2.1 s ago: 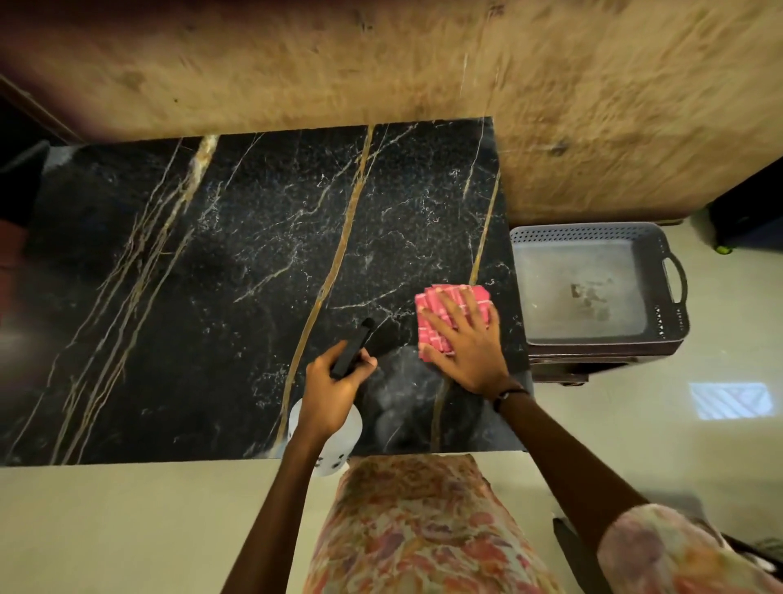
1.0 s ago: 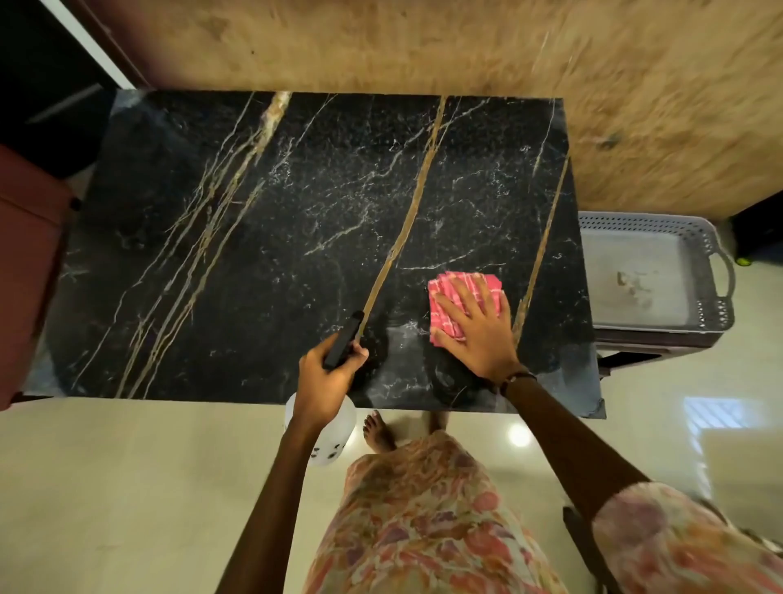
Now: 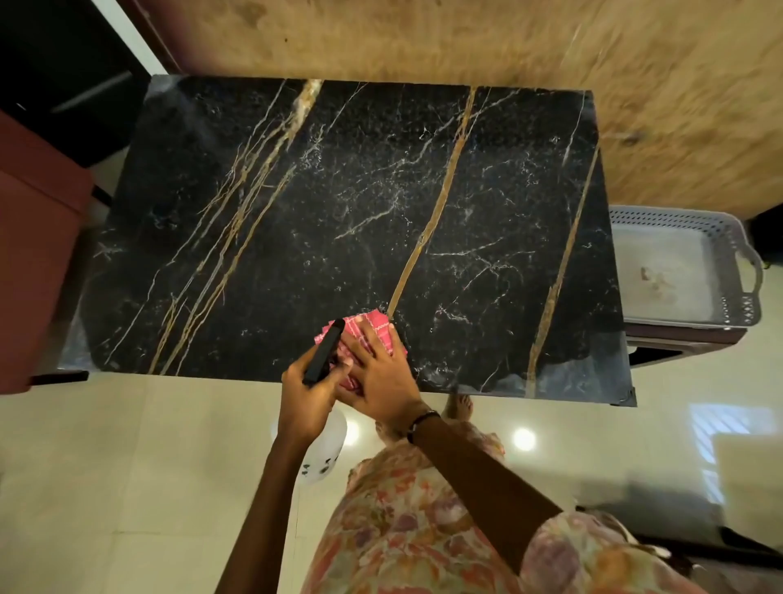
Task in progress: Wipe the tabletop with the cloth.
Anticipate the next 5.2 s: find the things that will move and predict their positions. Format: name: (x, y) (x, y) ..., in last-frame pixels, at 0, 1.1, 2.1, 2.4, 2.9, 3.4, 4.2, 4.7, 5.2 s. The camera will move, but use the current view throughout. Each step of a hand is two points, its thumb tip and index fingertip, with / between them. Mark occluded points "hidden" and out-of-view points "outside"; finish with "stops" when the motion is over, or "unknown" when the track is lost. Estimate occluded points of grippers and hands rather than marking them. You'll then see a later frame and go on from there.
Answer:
pink checked cloth: (361, 338) (564, 313) (611, 380) (619, 344) (626, 370) (573, 366) (593, 190) (580, 106) (580, 94)
white spray bottle with black trigger: (322, 435) (491, 425) (496, 437) (469, 440) (464, 431) (484, 409) (554, 235) (567, 165) (568, 167)
left hand: (346, 362)/(345, 358) (508, 353)/(505, 353) (517, 361)/(520, 359) (505, 367)/(510, 369) (513, 369)/(515, 373) (532, 353)/(538, 354) (578, 187)/(588, 181) (589, 116)/(590, 116) (584, 122)/(587, 119)
right hand: (336, 387)/(334, 347) (549, 347)/(542, 307) (582, 401)/(583, 367) (610, 343)/(640, 329) (615, 369)/(646, 363) (537, 382)/(549, 349) (563, 200)/(581, 183) (556, 111)/(575, 90) (558, 101)/(573, 82)

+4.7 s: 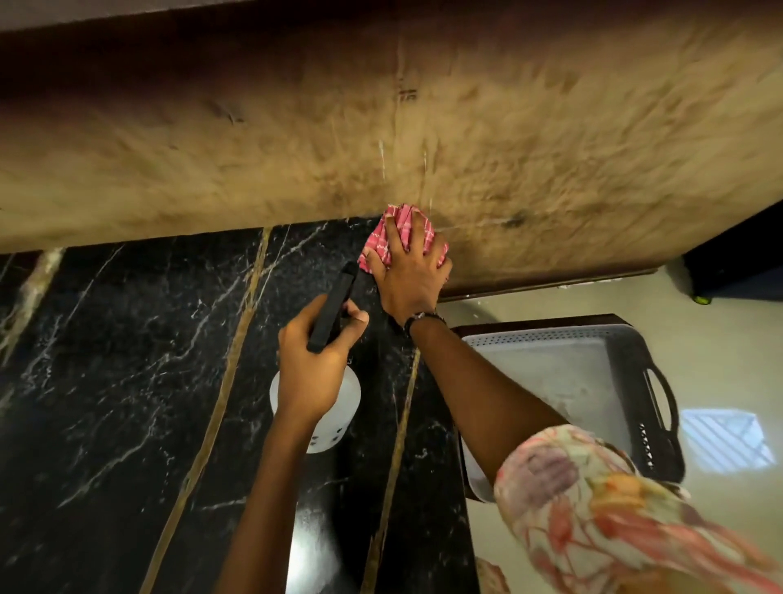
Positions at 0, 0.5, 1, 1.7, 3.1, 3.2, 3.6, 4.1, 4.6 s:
pink checked cloth: (403, 239) (403, 222) (352, 236) (55, 257) outside outside outside outside outside
white spray bottle with black trigger: (329, 405) (331, 408) (241, 441) outside outside outside outside outside outside
left hand: (360, 314)/(360, 315) (357, 322)/(358, 320) (255, 345)/(255, 345) outside outside outside outside outside outside
right hand: (371, 252)/(394, 218) (373, 237)/(392, 206) (316, 250)/(330, 213) (26, 272)/(41, 238) outside outside outside outside outside

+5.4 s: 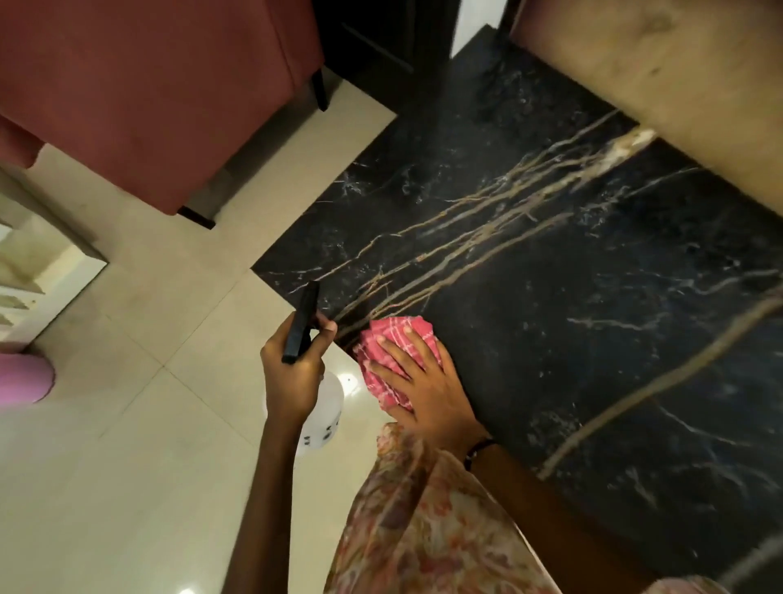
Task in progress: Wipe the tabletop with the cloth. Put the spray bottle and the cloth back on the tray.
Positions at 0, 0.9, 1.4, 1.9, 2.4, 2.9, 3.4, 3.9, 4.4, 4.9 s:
pink checked cloth: (396, 355) (544, 425) (384, 280) (381, 299) (379, 306) stops
white spray bottle with black trigger: (318, 402) (375, 508) (303, 284) (297, 259) (287, 269) (291, 267) (432, 382) outside outside outside
left hand: (331, 325)/(329, 322) (392, 384)/(393, 373) (348, 226)/(346, 215) (329, 232)/(321, 213) (316, 272)/(298, 228) (317, 262)/(308, 230) (448, 344)/(446, 287) outside outside outside
right hand: (384, 399)/(373, 352) (501, 445)/(532, 412) (346, 309)/(363, 281) (332, 321)/(360, 296) (308, 295)/(344, 244) (296, 291)/(339, 238) (402, 360)/(473, 300) outside outside outside

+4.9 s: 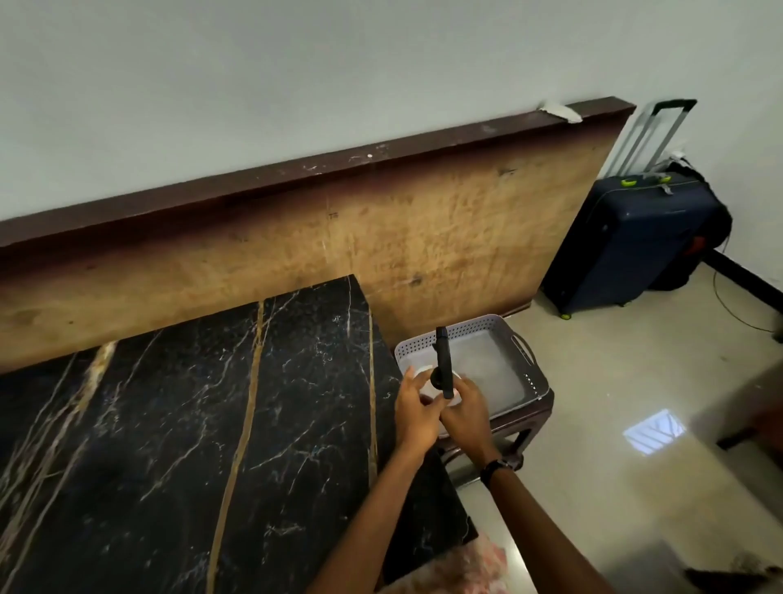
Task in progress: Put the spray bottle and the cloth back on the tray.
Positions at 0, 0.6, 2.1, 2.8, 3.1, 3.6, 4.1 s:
pink checked cloth: outside outside outside outside outside (143, 530) (432, 379)
white spray bottle with black trigger: (438, 385) (438, 377) (440, 367) stops
left hand: (448, 392)/(433, 368) (453, 384)/(436, 381) (145, 542)/(147, 522) outside outside (129, 522)/(141, 512) (412, 390)/(402, 383)
right hand: (428, 395)/(432, 376) (431, 382)/(437, 370) (176, 500)/(156, 485) outside outside (145, 520)/(149, 506) (434, 377)/(429, 368)

